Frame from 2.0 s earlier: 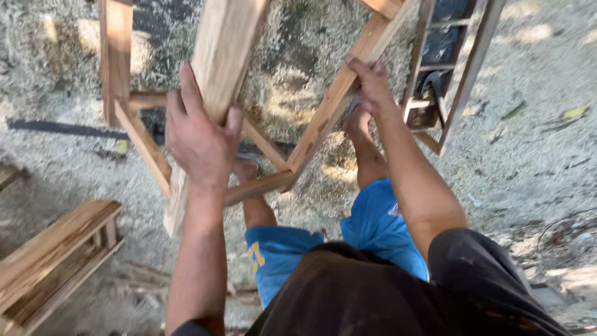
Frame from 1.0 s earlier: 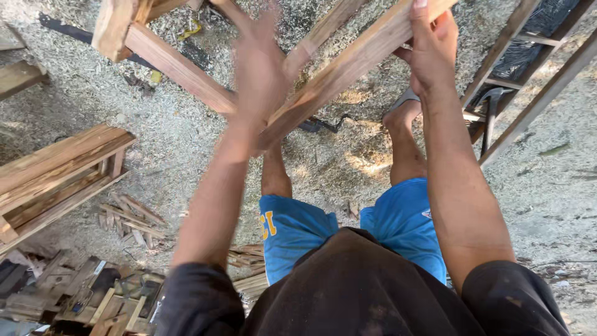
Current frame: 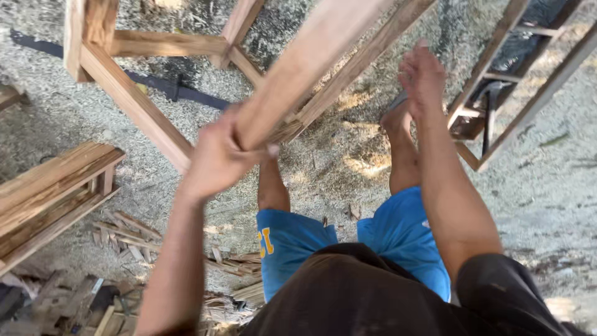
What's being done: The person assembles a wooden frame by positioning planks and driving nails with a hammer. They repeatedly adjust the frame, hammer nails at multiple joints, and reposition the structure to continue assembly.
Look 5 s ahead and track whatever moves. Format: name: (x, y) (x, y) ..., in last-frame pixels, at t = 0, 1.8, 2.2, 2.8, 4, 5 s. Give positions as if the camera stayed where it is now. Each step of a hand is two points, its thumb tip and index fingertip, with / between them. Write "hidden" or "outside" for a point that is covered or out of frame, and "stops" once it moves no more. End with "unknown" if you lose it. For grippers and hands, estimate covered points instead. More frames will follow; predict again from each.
wooden chair frame: (271, 65) (274, 87) (283, 80) stops
long metal bar clamp: (154, 82) hidden (201, 101) (195, 127) (213, 120) (203, 106)
right hand: (421, 34)/(417, 39) (417, 47)/(400, 43) (367, 177)/(371, 174) (330, 194)/(335, 160) (296, 163)/(299, 144) (329, 182)/(341, 142)

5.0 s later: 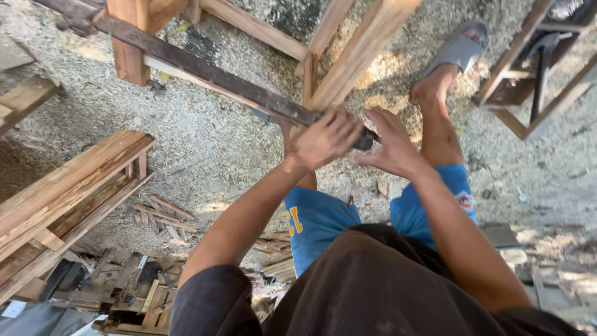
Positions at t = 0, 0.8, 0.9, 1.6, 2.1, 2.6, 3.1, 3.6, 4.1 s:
long metal bar clamp: (224, 82) (231, 93) (231, 90) (336, 77) (371, 73) (382, 59) (360, 67) (340, 79) (333, 79)
left hand: (343, 141)/(357, 117) (346, 148)/(354, 138) (347, 146)/(352, 140) (383, 133)/(381, 135) (380, 117)/(375, 119) (380, 103)/(380, 107) (372, 111)/(366, 116) (368, 122)/(367, 120) (363, 124)/(360, 121)
right hand: (358, 158)/(371, 113) (377, 189)/(385, 191) (370, 191)/(378, 195) (399, 141)/(404, 141) (398, 125)/(403, 124) (386, 144)/(386, 143) (409, 164)/(411, 157) (372, 133)/(382, 134) (369, 168)/(399, 134)

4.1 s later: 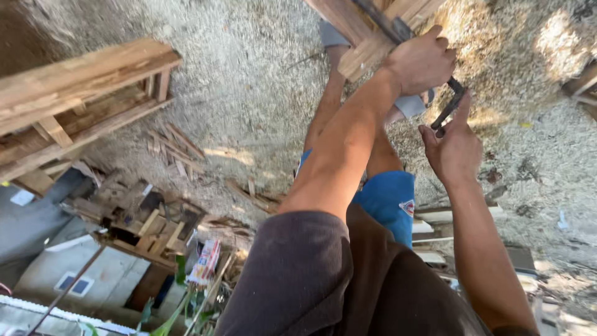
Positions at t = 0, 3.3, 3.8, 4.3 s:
long metal bar clamp: (396, 30) outside stops
claw hammer: hidden outside outside (477, 192)
right hand: (421, 129)/(473, 94) outside outside (528, 159)/(522, 151)

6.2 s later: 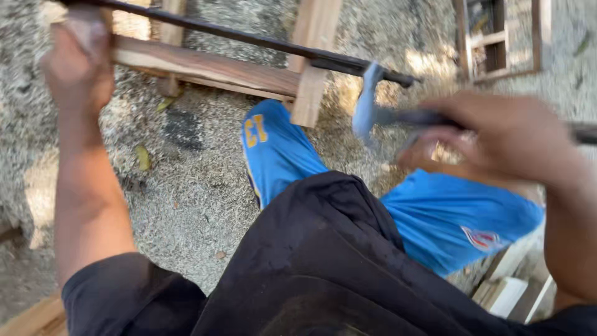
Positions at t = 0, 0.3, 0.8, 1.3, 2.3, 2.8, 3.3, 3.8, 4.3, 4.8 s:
wooden chair frame: (210, 61) (215, 48) outside outside outside stops
claw hammer: (415, 117) (472, 22) (381, 36) (381, 36) (381, 36) (381, 36) hidden hidden hidden hidden
small nails: hidden hidden hidden hidden hidden outside outside outside outside (285, 105)
left hand: (99, 39)/(79, 37) (94, 45)/(77, 45) (125, 75)/(119, 85) (157, 27)/(147, 39) (147, 39)/(136, 61) outside outside outside outside (285, 99)/(277, 97)
right hand: (426, 146)/(423, 116) (477, 41)/(487, 30) outside outside outside outside outside outside outside (393, 44)/(399, 43)

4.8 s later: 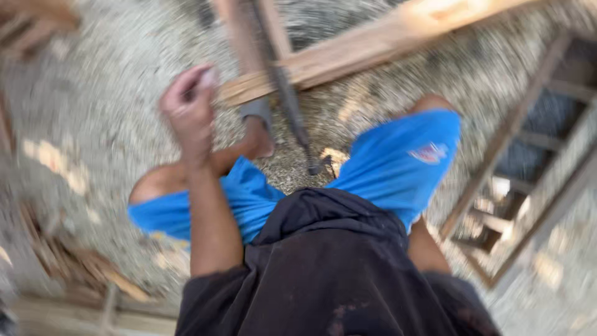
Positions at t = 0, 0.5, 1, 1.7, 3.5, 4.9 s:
claw hammer: hidden (493, 69) (307, 67) outside outside outside
small nails: (207, 79) (245, 78) (259, 74) hidden hidden hidden
left hand: (211, 77)/(210, 68) (249, 71)/(249, 64) (262, 70)/(263, 64) (194, 85)/(193, 69) unknown
right hand: (392, 163)/(397, 168) (451, 116)/(445, 119) (311, 107)/(318, 88) (318, 99)/(319, 90) outside outside

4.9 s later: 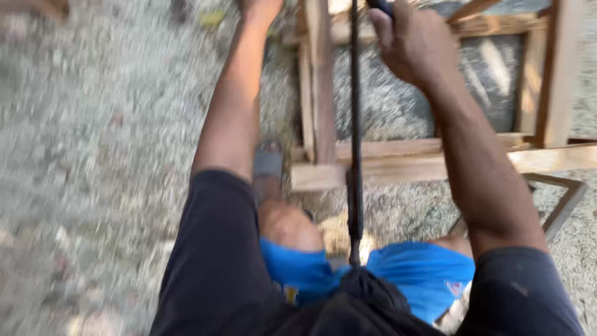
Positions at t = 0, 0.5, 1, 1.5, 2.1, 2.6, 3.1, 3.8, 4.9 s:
long metal bar clamp: (355, 121) (355, 121) (355, 121) (355, 121) (355, 121) (268, 70) (285, 93) (271, 78) (441, 93)
claw hammer: (381, 7) outside (501, 137) (430, 229) stops
right hand: (389, 5)/(399, 4) outside (485, 164)/(502, 171) (432, 241)/(426, 241) (515, 248)/(501, 227) (350, 234)/(338, 233) (339, 273)/(321, 281) (352, 238)/(346, 230) (558, 261)/(550, 249)

